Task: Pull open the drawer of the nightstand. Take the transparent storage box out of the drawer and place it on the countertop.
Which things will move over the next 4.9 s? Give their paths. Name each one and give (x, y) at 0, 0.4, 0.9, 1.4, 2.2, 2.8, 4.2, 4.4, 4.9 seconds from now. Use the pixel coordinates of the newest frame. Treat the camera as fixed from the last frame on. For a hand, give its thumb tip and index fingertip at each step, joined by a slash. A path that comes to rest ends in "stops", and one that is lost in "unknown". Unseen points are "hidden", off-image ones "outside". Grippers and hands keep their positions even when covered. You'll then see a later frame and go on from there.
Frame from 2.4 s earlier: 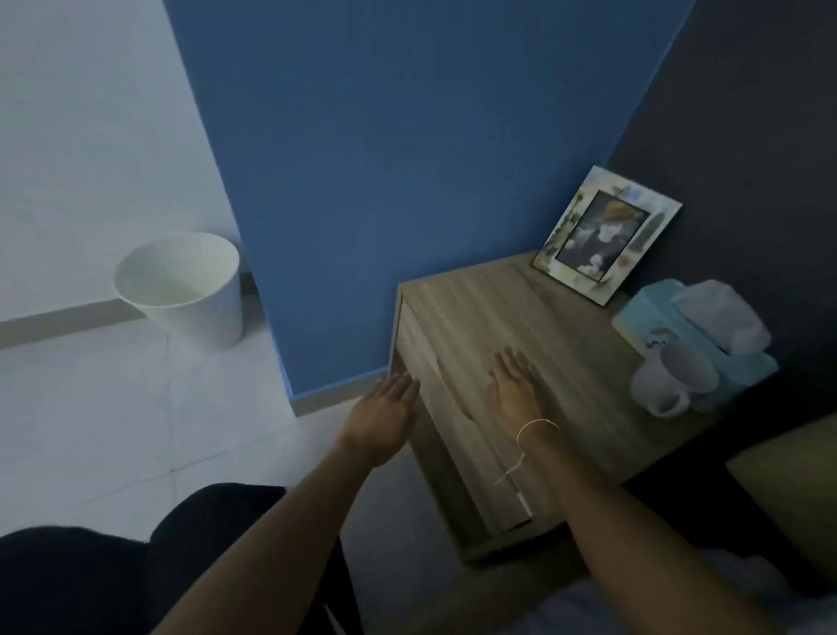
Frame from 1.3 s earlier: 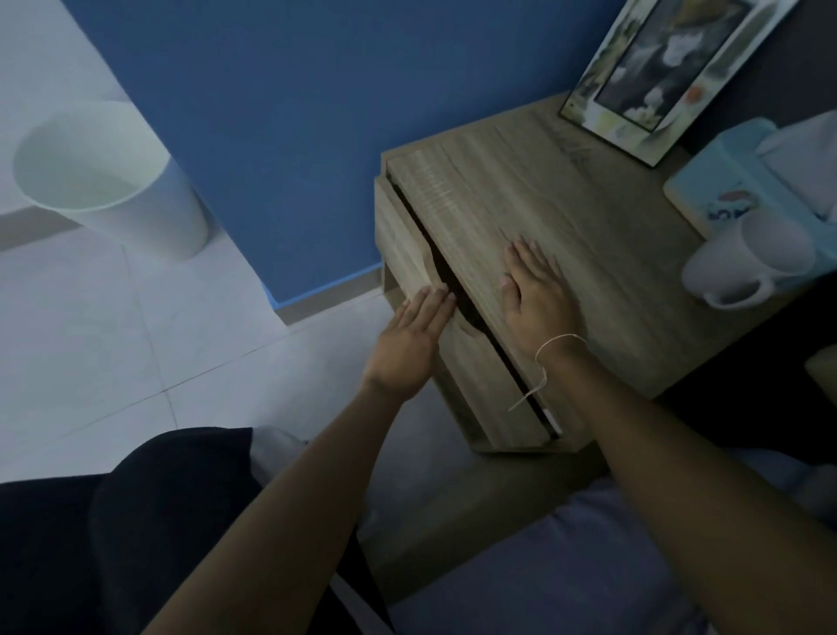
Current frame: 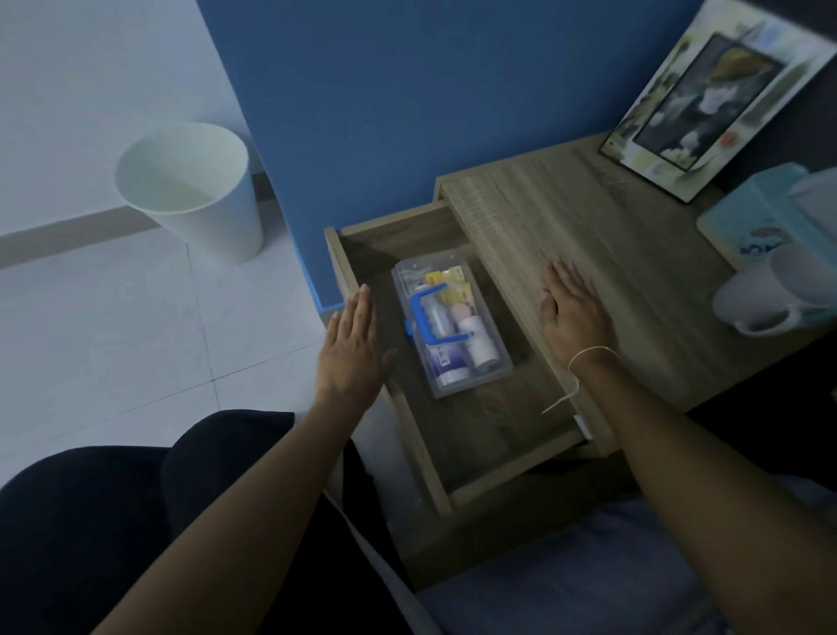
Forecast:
transparent storage box with blue handle: (450, 323) (450, 323) (450, 323) (450, 323) (443, 317) (447, 320) (565, 210) (571, 199) (581, 182)
left hand: (397, 342)/(369, 290) (384, 345)/(362, 294) (392, 331)/(377, 272) (384, 320)/(369, 266) (428, 281)/(416, 245) (429, 287)/(405, 256) (544, 167)/(507, 146) (548, 157)/(511, 136) (528, 184)/(518, 131)
right hand: (548, 293)/(551, 264) (546, 294)/(552, 266) (512, 315)/(532, 288) (445, 364)/(466, 322) (427, 357)/(481, 305) (423, 374)/(492, 333) (573, 261)/(651, 201) (584, 247)/(655, 188) (600, 234)/(674, 211)

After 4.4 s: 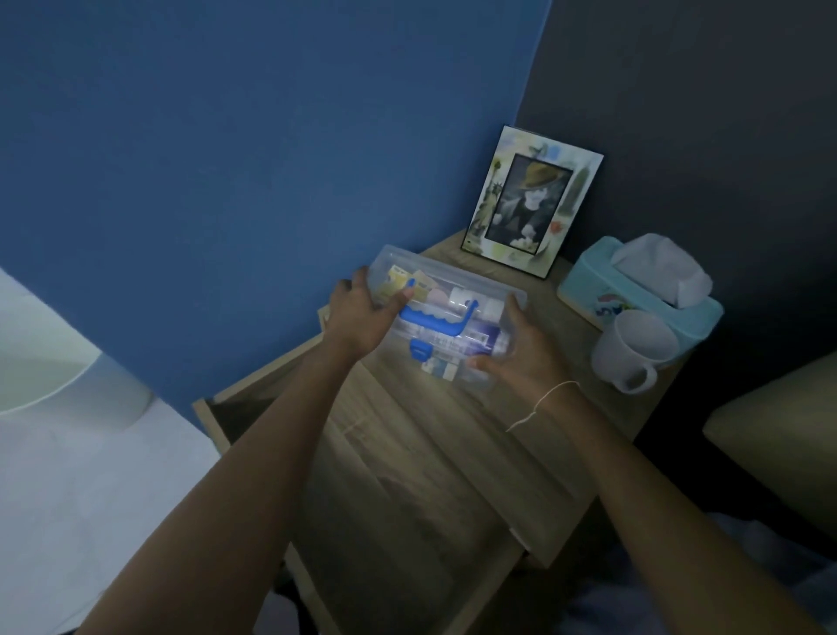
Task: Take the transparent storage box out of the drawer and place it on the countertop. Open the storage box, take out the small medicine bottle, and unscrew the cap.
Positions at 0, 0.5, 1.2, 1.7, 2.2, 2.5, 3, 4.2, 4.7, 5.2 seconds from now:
transparent storage box with blue handle: (442, 316) (445, 302) (450, 290) stops
left hand: (409, 287)/(374, 270) (399, 313)/(377, 268) (394, 318)/(381, 262) (379, 336)/(380, 270) (403, 338)/(392, 285) (427, 319)/(413, 327) (441, 312)/(432, 338) (396, 244)/(389, 214) (404, 247)/(396, 218) (402, 248)/(395, 212)
right hand: (466, 358)/(509, 290) (476, 344)/(529, 311) (485, 329)/(525, 299) (481, 325)/(513, 274) (491, 334)/(505, 288) (485, 333)/(507, 287) (484, 337)/(505, 292) (536, 247)/(546, 228) (495, 253)/(543, 232) (502, 261)/(546, 238)

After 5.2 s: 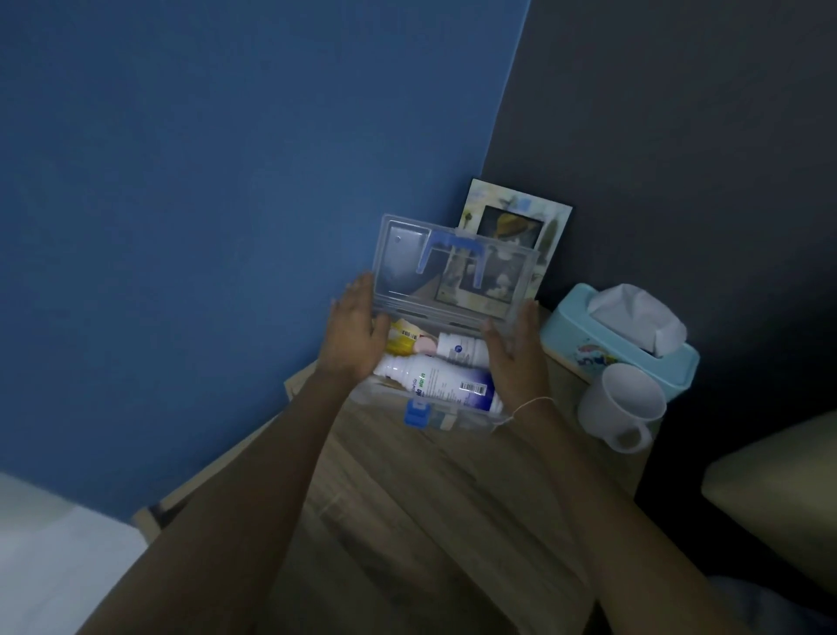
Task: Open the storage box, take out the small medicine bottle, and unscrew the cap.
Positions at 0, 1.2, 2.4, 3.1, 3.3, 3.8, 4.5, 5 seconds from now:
small clear medicine bottle: hidden (418, 339) (476, 509) (491, 501) (493, 500) (491, 492) (526, 497) (529, 504)
pink bottle cap: (425, 346) (420, 329) (478, 496) (496, 492) (497, 491) (491, 473) (470, 481) (489, 496)
left hand: (378, 313)/(367, 274) (422, 344)/(421, 327) (482, 521)/(490, 479) (496, 502)/(499, 475) (499, 511)/(508, 468) (497, 467)/(471, 473) (477, 486)/(471, 460) (497, 505)/(488, 481)
right hand: (485, 323)/(526, 296) (460, 383)/(476, 352) (491, 493)/(460, 487) (503, 488)/(476, 486) (504, 486)/(480, 487) (501, 494)/(480, 479) (516, 509)/(525, 478) (517, 517)/(530, 495)

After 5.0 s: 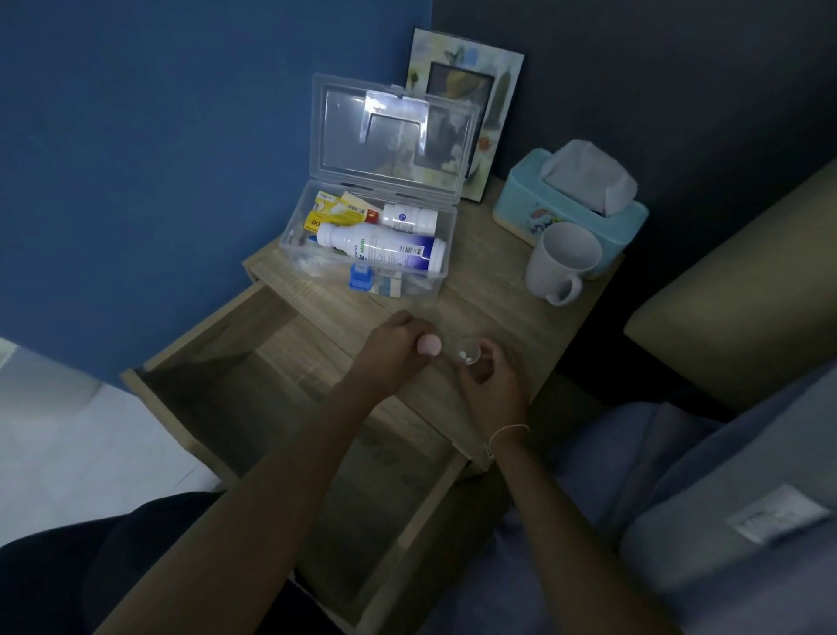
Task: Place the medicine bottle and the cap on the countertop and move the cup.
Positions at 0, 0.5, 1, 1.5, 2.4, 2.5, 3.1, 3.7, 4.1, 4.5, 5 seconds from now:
transparent storage box with blue handle: (371, 236) (371, 236) (371, 236) (371, 236) (371, 236) (371, 236) (371, 236) (371, 236) (371, 236) (371, 236) (387, 244)
white mug: (562, 262) (562, 262) (562, 262) (562, 262) (562, 260) (556, 265) (501, 305) stops
left hand: (436, 351)/(431, 334) (431, 359)/(428, 332) (433, 356)/(429, 329) (418, 355)/(426, 335) (436, 297)/(434, 241) (432, 301)/(434, 241) (398, 318)/(400, 259) (399, 320)/(401, 260) (364, 325)/(357, 268) (328, 267)/(317, 213) (328, 146)/(312, 123)
right hand: (455, 361)/(469, 344) (454, 366)/(468, 345) (454, 372)/(467, 345) (460, 360)/(485, 327) (547, 281)/(580, 271) (544, 285)/(572, 274) (497, 333)/(524, 311) (489, 342)/(519, 315) (461, 317)/(509, 274) (420, 245)/(450, 199) (460, 135)/(464, 155)

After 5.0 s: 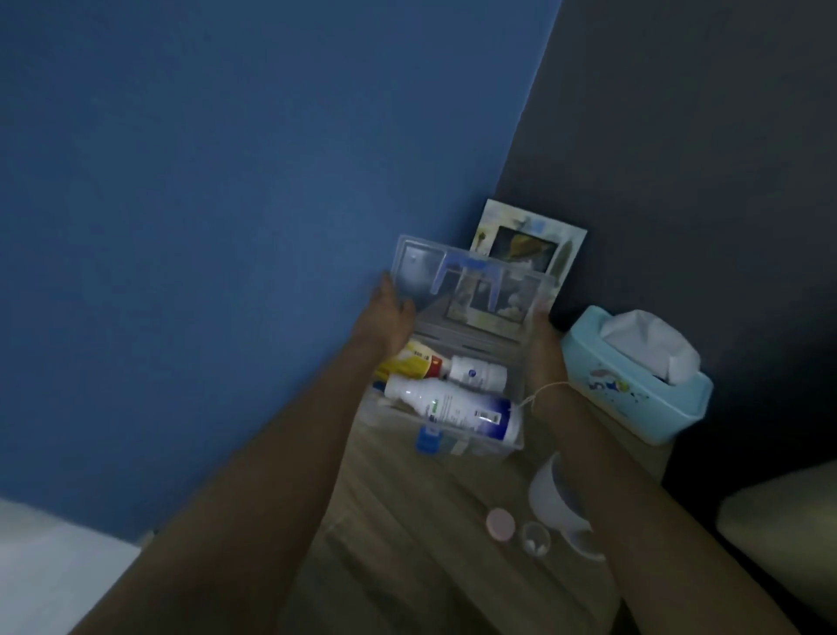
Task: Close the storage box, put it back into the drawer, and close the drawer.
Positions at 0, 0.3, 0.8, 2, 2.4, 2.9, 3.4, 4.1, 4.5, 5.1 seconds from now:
transparent storage box with blue handle: (445, 390) (446, 393) (441, 399) (434, 397) (435, 400) (438, 399) (437, 398) (439, 397) (441, 398) (372, 449)
left hand: (405, 300)/(388, 274) (373, 288)/(389, 298) (387, 383)/(367, 349) (414, 467)/(416, 466) (423, 465)/(419, 468) (423, 437)/(416, 444) (425, 460)/(396, 427) (416, 434)/(363, 375) (380, 380)/(370, 359) (282, 424)/(286, 402)
right hand: (536, 303)/(529, 312) (574, 313)/(535, 323) (473, 412)/(501, 380) (466, 431)/(506, 373) (468, 429)/(506, 373) (469, 429)/(499, 375) (470, 435)/(499, 376) (466, 438)/(493, 378) (495, 387)/(531, 378) (445, 457)/(456, 428)

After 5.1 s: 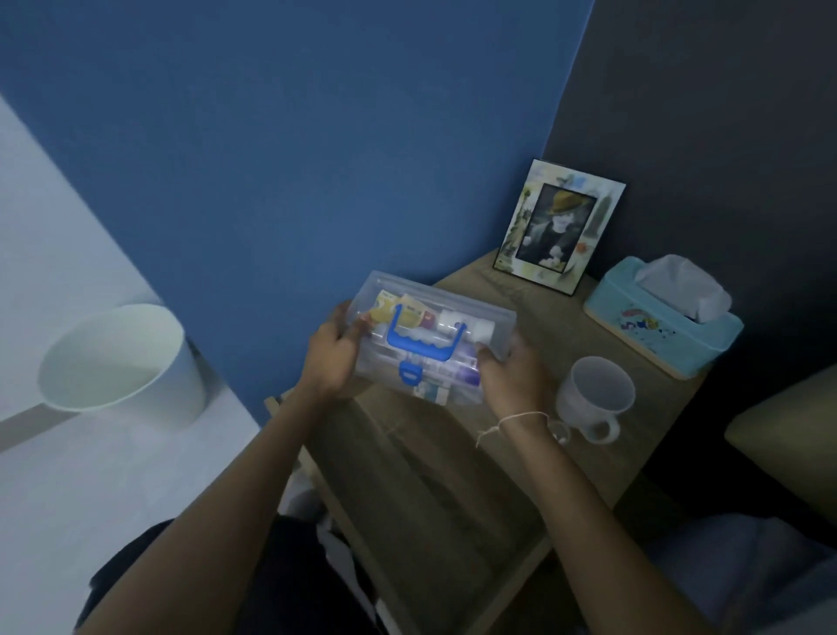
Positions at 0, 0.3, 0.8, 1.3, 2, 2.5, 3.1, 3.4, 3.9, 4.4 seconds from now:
wooden nightstand drawer: (412, 478) (412, 478) (412, 478) (412, 478) (412, 478) (412, 478) (412, 478) (412, 478) (414, 487) (433, 470)
transparent storage box with blue handle: (428, 339) (396, 400) (388, 448) (402, 459) stops
left hand: (365, 311)/(367, 302) (332, 359)/(336, 349) (324, 416)/(336, 394) (375, 426)/(375, 413) (385, 433)/(372, 386) (383, 435)/(368, 392) (353, 431)/(335, 395) (338, 433)/(306, 404) (345, 432)/(312, 402) (361, 429)/(327, 401)
right hand: (482, 343)/(492, 328) (446, 406)/(468, 387) (420, 482)/(459, 450) (418, 486)/(453, 472) (410, 498)/(447, 458) (416, 470)/(423, 429) (445, 393)/(447, 364) (448, 392)/(447, 364) (449, 392)/(449, 365) (442, 390)/(451, 360)

